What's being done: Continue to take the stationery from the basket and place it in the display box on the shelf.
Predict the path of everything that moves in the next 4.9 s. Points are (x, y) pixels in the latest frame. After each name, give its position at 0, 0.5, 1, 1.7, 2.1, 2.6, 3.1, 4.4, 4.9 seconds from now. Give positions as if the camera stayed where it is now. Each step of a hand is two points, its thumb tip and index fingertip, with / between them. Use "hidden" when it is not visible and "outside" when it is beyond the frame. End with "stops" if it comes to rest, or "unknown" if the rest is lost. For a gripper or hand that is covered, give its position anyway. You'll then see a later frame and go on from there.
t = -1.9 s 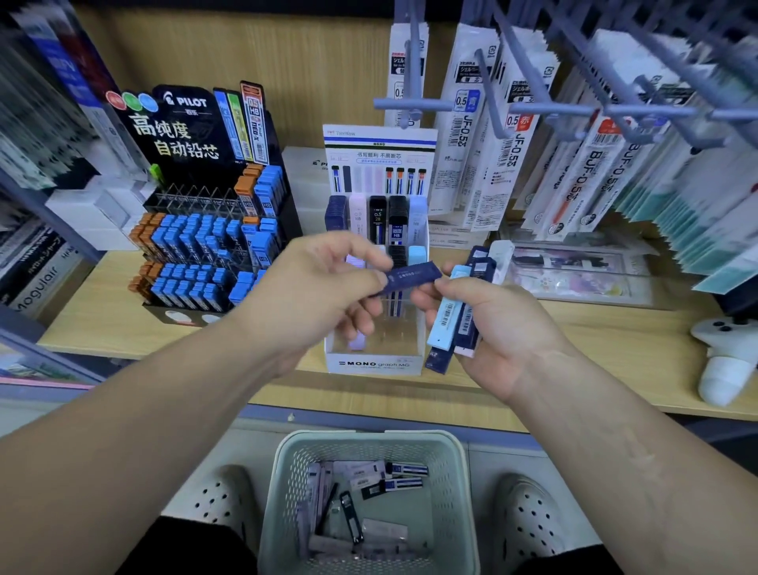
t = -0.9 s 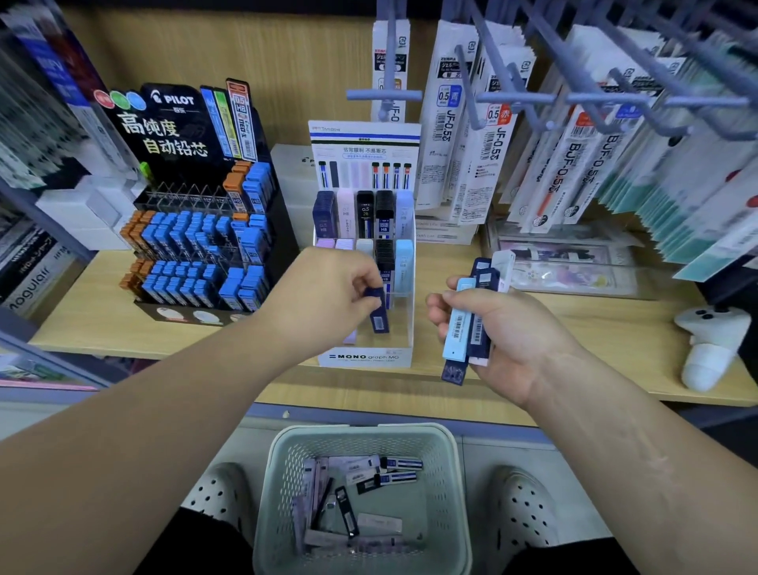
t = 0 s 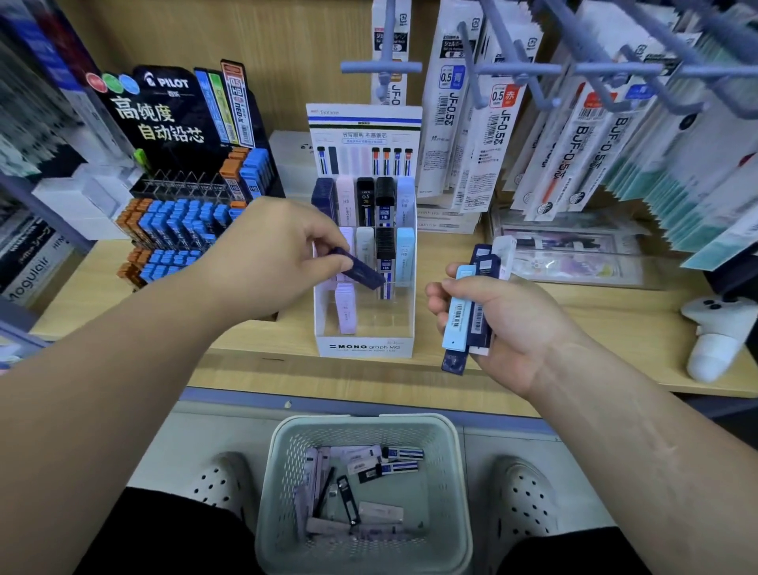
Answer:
navy pencil lead case: (358, 270) (300, 271) (317, 277) (328, 308) stops
light blue pencil lead case: (459, 308) (455, 308) (447, 308) (432, 296) (414, 292) (413, 281) (413, 299) (406, 249) (408, 260)
navy pencil lead case: (480, 256) (474, 254) (465, 253) (457, 246) (438, 254) (442, 271) (445, 277) (480, 279) (453, 284)
navy pencil lead case: (482, 306) (478, 307) (470, 305) (459, 299) (438, 301) (452, 291) (465, 296) (503, 298) (482, 302)
navy pencil lead case: (455, 358) (452, 359) (444, 358) (425, 344) (409, 348) (424, 335) (449, 337) (482, 335) (470, 346)
pale pink pencil lead case: (480, 350) (475, 350) (468, 349) (451, 344) (435, 346) (452, 334) (469, 346) (506, 345) (494, 346)
white translucent pencil lead case: (503, 257) (497, 255) (488, 254) (482, 250) (465, 257) (479, 245) (485, 249) (525, 251) (493, 251)
left hand: (348, 260)/(348, 255) (297, 254)/(310, 243) (311, 266)/(324, 256) (333, 271)/(327, 272) (408, 324)/(383, 309) (398, 308)/(421, 259) (411, 317)/(440, 269) (408, 235)/(401, 229) (413, 219)/(416, 221)
right hand: (439, 286)/(442, 271) (434, 283)/(436, 271) (427, 285)/(427, 272) (419, 269)/(420, 260) (399, 269)/(397, 265) (417, 254)/(405, 264) (426, 269)/(425, 279) (459, 270)/(450, 274) (435, 279)/(421, 279)

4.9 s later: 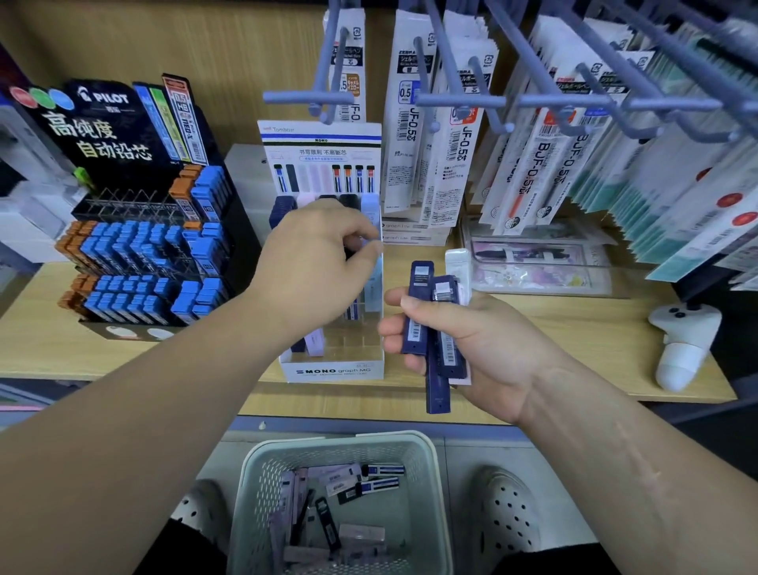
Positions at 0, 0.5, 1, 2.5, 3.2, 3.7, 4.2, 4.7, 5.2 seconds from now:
light blue pencil lead case: (373, 282) (349, 270) stops
navy pencil lead case: (418, 308) (372, 315) (301, 290) hidden hidden hidden hidden hidden hidden
navy pencil lead case: (449, 327) (409, 337) (367, 321) (352, 335) (336, 312) (280, 326) (286, 335) hidden hidden
navy pencil lead case: (437, 373) (411, 394) (362, 380) (367, 407) (362, 394) (392, 386) (385, 357) (374, 335) (358, 303)
pale pink pencil lead case: (462, 373) (430, 385) (382, 375) (382, 399) (371, 352) (398, 338) (404, 324) (403, 317) (411, 317)
white translucent pencil lead case: (458, 274) (415, 281) (382, 271) (356, 295) (370, 282) (407, 278) (415, 271) (430, 261) (429, 259)
left hand: (377, 240)/(381, 241) (370, 276)/(350, 272) (286, 269)/(284, 260) (356, 297)/(348, 311) (304, 284)/(305, 271) (275, 302)/(283, 286) (282, 317)/(286, 312) (335, 314)/(315, 333) (328, 325)/(327, 332)
right hand: (399, 304)/(386, 303) (358, 307)/(352, 313) (319, 304)/(324, 306) (299, 377)/(308, 343) (320, 299)/(319, 316) (363, 279)/(352, 305) (369, 278)/(356, 299) (370, 281)/(361, 260) (382, 265)/(369, 269)

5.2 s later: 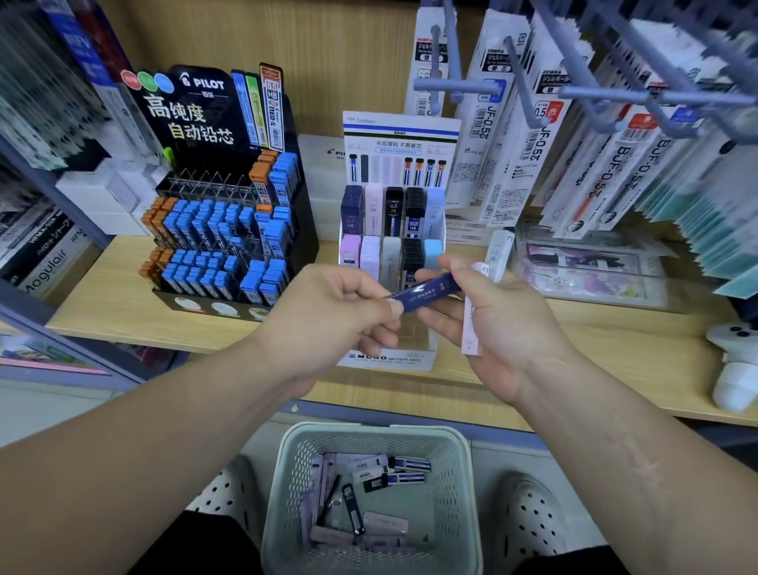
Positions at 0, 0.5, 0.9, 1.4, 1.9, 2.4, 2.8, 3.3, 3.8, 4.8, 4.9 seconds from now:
navy pencil lead case: (426, 292) (393, 318) (347, 303) (343, 315) (348, 322) stops
pale pink pencil lead case: (474, 311) (456, 317) (454, 328) (464, 319) (457, 307) (410, 309) (376, 263) (372, 180) (375, 206) stops
white translucent pencil lead case: (497, 255) (469, 264) (464, 265) (474, 254) (485, 252) (452, 262) (457, 280) (470, 259) (429, 226) (390, 256) (389, 260)
left hand: (395, 311)/(393, 317) (396, 304)/(403, 276) (350, 282)/(356, 269) (341, 299)/(344, 289) (340, 321)/(344, 313) (393, 278)/(400, 261) (369, 245)/(382, 220) (364, 165)/(370, 145) (368, 197)/(375, 181) (343, 204)/(343, 199) (346, 207)/(345, 197)
right hand: (450, 258)/(434, 261) (397, 299)/(412, 300) (414, 274)/(408, 296) (445, 282)/(452, 287) (450, 257)/(444, 258) (411, 276)/(412, 276) (445, 244)/(418, 265) (459, 219)/(448, 223) (437, 206)/(450, 186) (391, 238)/(389, 227) (389, 241)/(390, 234)

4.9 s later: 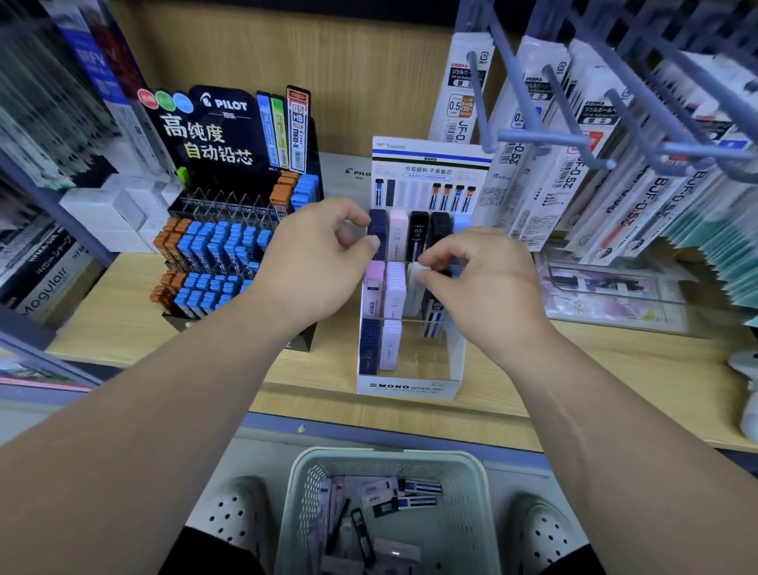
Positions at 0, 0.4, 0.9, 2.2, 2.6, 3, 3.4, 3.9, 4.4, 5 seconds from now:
bunch of pink and black lead cases: (375, 517) (375, 517) (375, 517) (375, 517) (370, 521) (360, 522) (359, 522) (358, 530) (360, 542) (363, 544)
left hand: (372, 234)/(371, 223) (366, 232)/(374, 222) (364, 246)/(365, 222) (290, 534)/(298, 547) (293, 516)/(298, 527) (285, 506)/(290, 520) stops
right hand: (415, 268)/(417, 262) (416, 272)/(413, 269) (419, 275)/(416, 254) (397, 508)/(416, 472) (399, 532)/(408, 505) (364, 574)/(388, 519) (369, 570)/(388, 523) (372, 570)/(389, 545) (371, 570)/(388, 557) (370, 574)/(381, 569)

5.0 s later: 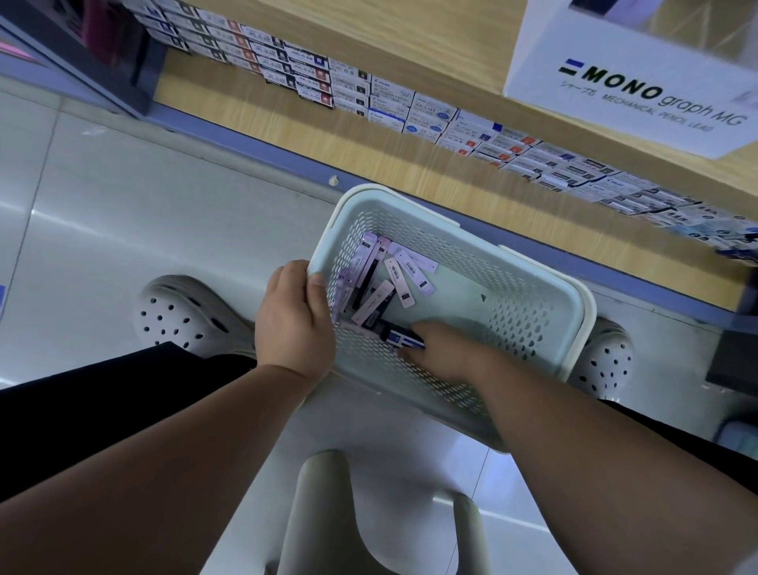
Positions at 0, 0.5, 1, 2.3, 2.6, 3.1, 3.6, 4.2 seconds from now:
bunch of pink and black lead cases: (398, 324) (394, 318) (385, 280) (374, 266) (369, 271) stops
right hand: (398, 348)/(408, 344) (398, 339)/(402, 337) (387, 280)/(393, 281) (363, 251)/(374, 263) (357, 257)/(367, 266) (347, 267)/(360, 263) (344, 275)/(352, 266) (349, 277)/(354, 265)

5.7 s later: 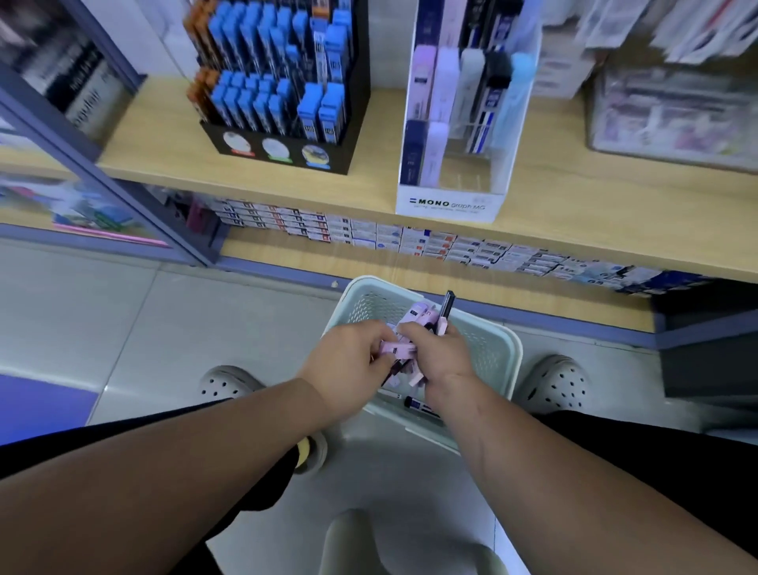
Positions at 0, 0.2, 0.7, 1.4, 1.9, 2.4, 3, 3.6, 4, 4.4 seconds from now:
bunch of pink and black lead cases: (422, 336) (433, 347) (463, 338) (567, 184) (563, 131) (562, 144) (562, 149) (560, 150) stops
pink pencil lead case: (397, 350) (407, 352) (404, 256) (443, 3) (409, 29) (386, 15) (422, 62) (395, 38) (396, 45) (397, 47)
left hand: (385, 352)/(395, 344) (386, 353)/(405, 350) (374, 258)/(396, 243) outside outside (388, 19)/(422, 19) (427, 76)/(419, 59) (415, 46)/(425, 28) (426, 74)/(429, 46) (434, 63)/(419, 52)
right hand: (401, 332)/(411, 327) (414, 336)/(425, 331) (440, 323)/(450, 315) (528, 162)/(528, 162) (531, 111)/(524, 121) (528, 126)/(522, 140) (522, 138)/(521, 137) stops

